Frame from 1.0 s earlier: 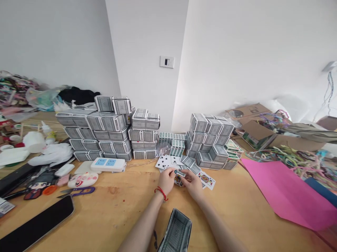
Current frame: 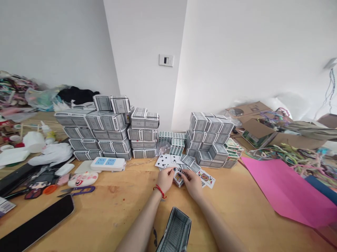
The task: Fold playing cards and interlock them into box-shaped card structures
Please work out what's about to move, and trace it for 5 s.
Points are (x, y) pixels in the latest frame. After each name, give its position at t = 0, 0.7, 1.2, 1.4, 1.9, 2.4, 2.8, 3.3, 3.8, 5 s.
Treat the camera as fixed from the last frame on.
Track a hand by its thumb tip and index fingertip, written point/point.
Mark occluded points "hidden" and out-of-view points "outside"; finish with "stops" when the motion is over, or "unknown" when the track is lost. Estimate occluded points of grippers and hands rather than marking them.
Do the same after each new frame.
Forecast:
folded playing card piece: (179, 178) (183, 180) (179, 181) (178, 181) (179, 180) (179, 176) (183, 171) (185, 169) (181, 169) (182, 172)
left hand: (174, 171)/(178, 169) (180, 175)/(184, 174) (182, 174)/(184, 176) (182, 173)/(183, 177) (181, 174)/(183, 176) (178, 170)/(183, 171) (182, 176)/(179, 177) (182, 177)/(179, 178) (180, 176)/(178, 178) (180, 179)/(181, 181)
right hand: (182, 174)/(181, 172) (186, 172)/(182, 172) (183, 175)/(180, 174) (185, 175)/(179, 173) (187, 174)/(181, 173) (193, 171)/(191, 169) (191, 170)/(190, 168) (193, 170)/(191, 165) (189, 172)/(186, 165) (185, 172)/(181, 168)

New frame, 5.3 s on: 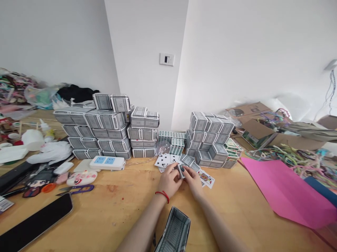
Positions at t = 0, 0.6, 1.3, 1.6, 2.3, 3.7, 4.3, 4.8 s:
left hand: (180, 179)/(180, 180) (180, 180)/(181, 181) (182, 180)/(182, 179) (182, 179)/(183, 176) (184, 181)/(184, 177) (177, 168)/(180, 175) (181, 175)/(177, 173) (186, 184)/(184, 169)
right hand: (184, 171)/(181, 167) (184, 170)/(182, 168) (183, 172)/(183, 167) (182, 172)/(182, 167) (183, 172)/(180, 167) (182, 176)/(185, 163) stops

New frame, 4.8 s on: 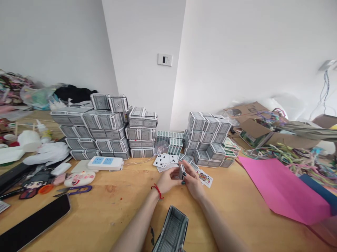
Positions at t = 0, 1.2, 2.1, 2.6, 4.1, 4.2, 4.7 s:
left hand: (184, 184)/(182, 168) (176, 179)/(179, 165) (175, 180)/(180, 166) (174, 178)/(177, 164) (173, 178)/(178, 164) (174, 179)/(179, 165) (178, 182)/(182, 168)
right hand: (186, 174)/(184, 162) (183, 170)/(180, 179) (183, 172)/(186, 183) (181, 173)/(177, 178) (180, 174)/(178, 169) (181, 174)/(180, 165) (181, 175)/(178, 170)

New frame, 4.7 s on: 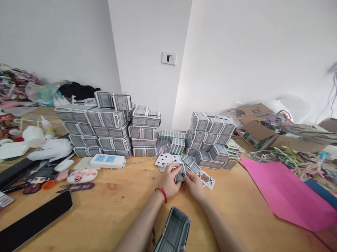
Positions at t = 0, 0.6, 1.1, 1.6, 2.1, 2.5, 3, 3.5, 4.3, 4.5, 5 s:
folded playing card piece: (180, 174) (179, 174) (181, 167) (188, 163) (188, 160) stops
flat black-suit playing card: hidden hidden hidden (167, 160) (167, 160) (167, 160) (168, 162) (182, 167) (189, 167) (191, 165) (195, 162)
left hand: (180, 182)/(184, 168) (174, 167)/(174, 176) (177, 169)/(174, 177) (163, 163)/(164, 168) (166, 167)/(165, 160) (166, 166)/(167, 162) (161, 162)/(162, 159) (173, 170)/(177, 172) (176, 175)/(177, 164) (175, 173)/(177, 169) (175, 174)/(176, 166)
right hand: (183, 175)/(179, 170) (180, 175)/(180, 178) (184, 171)/(182, 174) (192, 167)/(190, 165) (193, 170)/(191, 166) (186, 174)/(182, 172) (188, 173)/(184, 170) (191, 167)/(185, 171) (196, 166)/(194, 167) (198, 166)/(197, 167) (201, 166)/(203, 167)

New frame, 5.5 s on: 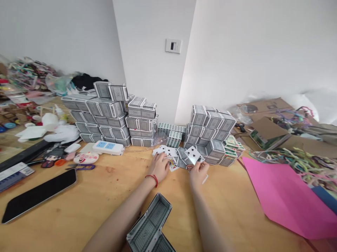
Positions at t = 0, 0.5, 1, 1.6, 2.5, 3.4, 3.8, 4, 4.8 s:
folded playing card piece: (183, 153) (183, 153) (183, 153) (182, 154) (169, 154) stops
flat black-suit playing card: (193, 155) (193, 159) (202, 158) (197, 155) (183, 156) (181, 158) (180, 159) stops
L-shaped open box made of playing cards: (150, 231) (147, 234) (165, 193) (165, 189) stops
left hand: (170, 164)/(172, 162) (157, 229)/(185, 227) (155, 179)/(165, 172) (182, 161)/(182, 151) (168, 154)/(169, 157) (168, 154)/(167, 158) (168, 154)/(166, 159) stops
right hand: (199, 161)/(200, 162) (201, 161)/(201, 161) (210, 164)/(209, 164) (204, 160)/(202, 160) (187, 160)/(189, 160) (187, 160)/(187, 158) (189, 162)/(186, 159) stops

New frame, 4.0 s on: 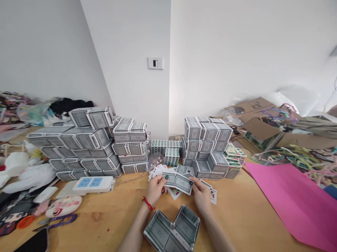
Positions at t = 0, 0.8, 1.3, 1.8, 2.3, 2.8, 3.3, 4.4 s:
folded playing card piece: (170, 179) (169, 180) (169, 181) (168, 181) (168, 183) (169, 183) (171, 184) (188, 180)
flat black-suit playing card: (182, 183) (182, 185) (181, 186) (180, 187) (180, 188) (179, 188) (179, 188) (173, 178)

